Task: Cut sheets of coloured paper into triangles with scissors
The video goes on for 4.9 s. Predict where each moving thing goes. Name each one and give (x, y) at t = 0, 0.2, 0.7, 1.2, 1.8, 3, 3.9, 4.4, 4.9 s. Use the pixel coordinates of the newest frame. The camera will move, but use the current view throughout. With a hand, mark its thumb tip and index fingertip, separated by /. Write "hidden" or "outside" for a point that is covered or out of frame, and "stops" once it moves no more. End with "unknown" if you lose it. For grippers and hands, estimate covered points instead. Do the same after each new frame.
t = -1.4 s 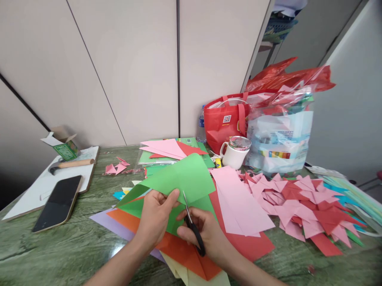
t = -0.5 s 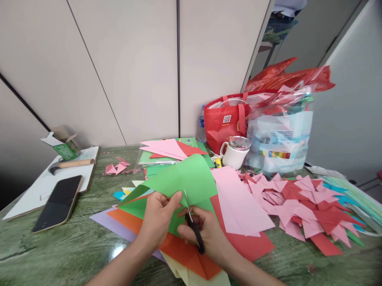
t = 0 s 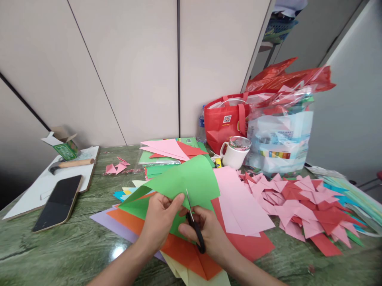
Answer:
green folded paper sheet: (180, 182) (180, 182) (180, 181) (179, 172) (179, 171) (179, 173) (179, 169) (145, 157) (172, 170)
left hand: (185, 194)/(177, 209) (186, 194)/(176, 211) (186, 192)/(179, 196) (181, 189)/(181, 186) (181, 191)/(180, 186) (182, 192)/(182, 193) (178, 186)/(180, 180) (158, 174)/(152, 157) (167, 183)/(167, 164)
right hand: (176, 232)/(186, 223) (176, 230)/(182, 221) (178, 224)/(182, 222) (178, 231)/(182, 220) (184, 237)/(183, 216) (179, 228)/(180, 216) (179, 225)/(186, 222) (181, 234)/(186, 222) (178, 248)/(170, 206)

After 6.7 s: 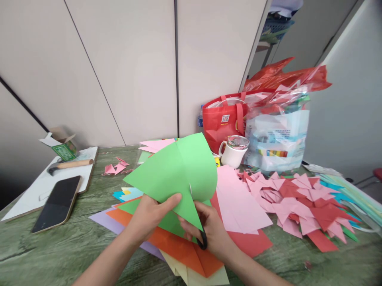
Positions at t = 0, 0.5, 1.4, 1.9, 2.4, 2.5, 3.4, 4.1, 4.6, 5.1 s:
black-handled scissors: (202, 233) (203, 234) (202, 232) (202, 233) (202, 234) (202, 235) (196, 188) (196, 186) (199, 203) (203, 223)
green folded paper sheet: (177, 172) (176, 172) (165, 170) (166, 170) (166, 171) (166, 171) (170, 172) (172, 174) (174, 174) (166, 172)
left hand: (180, 194)/(183, 185) (180, 194)/(179, 177) (178, 190)/(171, 172) (178, 190)/(172, 172) (178, 191)/(174, 177) (179, 191)/(176, 179) (184, 195)/(184, 185) (185, 196)/(185, 185) (178, 189)/(172, 170) (174, 186)/(168, 169)
right hand: (175, 229)/(187, 221) (176, 227)/(186, 222) (179, 225)/(181, 211) (178, 225)/(186, 220) (180, 226)/(186, 220) (180, 225)/(186, 221) (181, 221)/(185, 207) (180, 224)/(185, 211) (181, 227)/(184, 208) (180, 225)/(182, 203)

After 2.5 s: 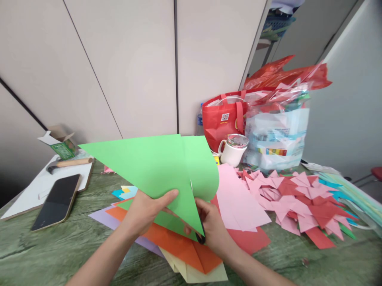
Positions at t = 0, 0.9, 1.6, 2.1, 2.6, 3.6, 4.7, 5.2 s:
black-handled scissors: (201, 232) (195, 186) (195, 184) (198, 201) (202, 221) (197, 182) (194, 225) (184, 192)
green folded paper sheet: (165, 169) (169, 171) (171, 172) (173, 172) (166, 170) (167, 175) (154, 197) (153, 199)
left hand: (178, 189)/(175, 177) (183, 193)/(183, 183) (184, 194)/(185, 184) (177, 187)/(171, 168) (173, 184)/(167, 167) (177, 188)/(172, 171) (166, 210)/(156, 189) (165, 211)/(156, 192)
right hand: (179, 223)/(185, 218) (180, 218)/(184, 205) (179, 222)/(184, 209) (180, 225)/(183, 206) (179, 223)/(181, 201) (181, 216)/(184, 202) (177, 221)/(176, 209) (176, 225)/(176, 213)

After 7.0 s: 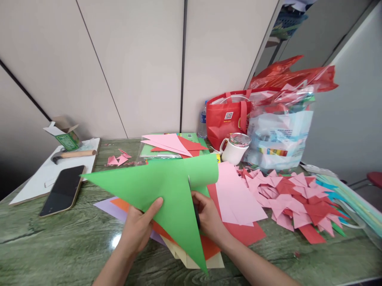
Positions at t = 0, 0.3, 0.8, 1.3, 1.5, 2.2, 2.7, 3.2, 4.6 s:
black-handled scissors: (195, 211) (189, 179) (189, 180) (189, 182) (190, 183) (198, 218) (198, 215) (199, 214) (199, 204)
green folded paper sheet: (163, 189) (160, 193) (159, 194) (161, 195) (161, 196) (162, 197) (164, 202) (165, 201) (169, 205)
left hand: (162, 199)/(156, 182) (163, 200)/(152, 181) (162, 200)/(151, 182) (163, 200)/(153, 183) (164, 202)/(153, 182) (155, 196)/(146, 178) (158, 199)/(147, 179) (158, 199)/(145, 179) (162, 202)/(153, 183)
right hand: (179, 210)/(180, 201) (181, 210)/(181, 199) (180, 212)/(181, 202) (180, 211)/(180, 202) (180, 212)/(181, 203) (181, 213)/(180, 200) (181, 213)/(180, 200) (181, 213)/(183, 200) (187, 207)/(187, 196)

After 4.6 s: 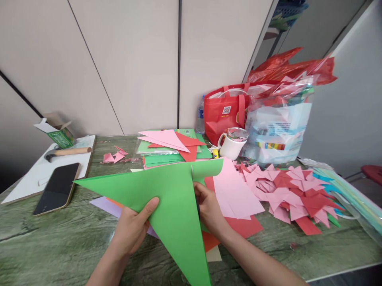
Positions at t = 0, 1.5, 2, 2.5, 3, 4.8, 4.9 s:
black-handled scissors: (196, 199) (198, 196) (200, 189) (200, 183) (215, 162) (189, 223) (191, 220)
green folded paper sheet: (164, 200) (168, 201) (153, 180) (162, 138) (162, 134) stops
green folded paper sheet: (204, 226) (204, 226) (204, 226) (204, 226) (204, 226) (170, 191) (172, 194)
green rectangular paper strip: hidden hidden (189, 169) (187, 168) (206, 176) (226, 189) (226, 189)
left hand: (157, 197)/(149, 179) (160, 197)/(150, 179) (147, 178)/(146, 171) (148, 127)/(154, 131) (158, 164)/(162, 163) (159, 210)/(164, 217) (156, 208)/(165, 212)
right hand: (183, 202)/(183, 191) (185, 199)/(186, 190) (189, 186)/(191, 181) (200, 184)/(198, 175) (216, 166)/(212, 161) (185, 228)/(180, 215) (187, 221)/(182, 215)

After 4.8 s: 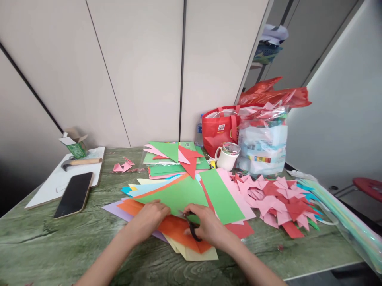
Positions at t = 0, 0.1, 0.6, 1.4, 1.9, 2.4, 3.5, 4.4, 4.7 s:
black-handled scissors: (192, 225) (194, 222) (176, 224) (203, 187) (183, 218) (198, 199) (198, 201) (180, 220) (181, 219)
green folded paper sheet: (176, 196) (178, 198) (158, 187) (170, 171) (142, 161) (145, 164) (159, 172) (156, 169) (160, 169)
left hand: (167, 213)/(171, 220) (165, 211)/(172, 215) (168, 198)/(168, 194) (171, 191)/(166, 191) (155, 181)/(144, 192) (160, 184)/(157, 192) (180, 196)/(174, 205) (165, 187)/(160, 186) (170, 190)/(165, 188)
right hand: (189, 229)/(184, 218) (191, 224)/(186, 218) (185, 219)/(172, 222) (193, 186)/(199, 183) (176, 228)/(175, 221) (185, 199)/(194, 195) (186, 200)/(193, 191) (174, 226)/(170, 219) (173, 226)/(171, 219)

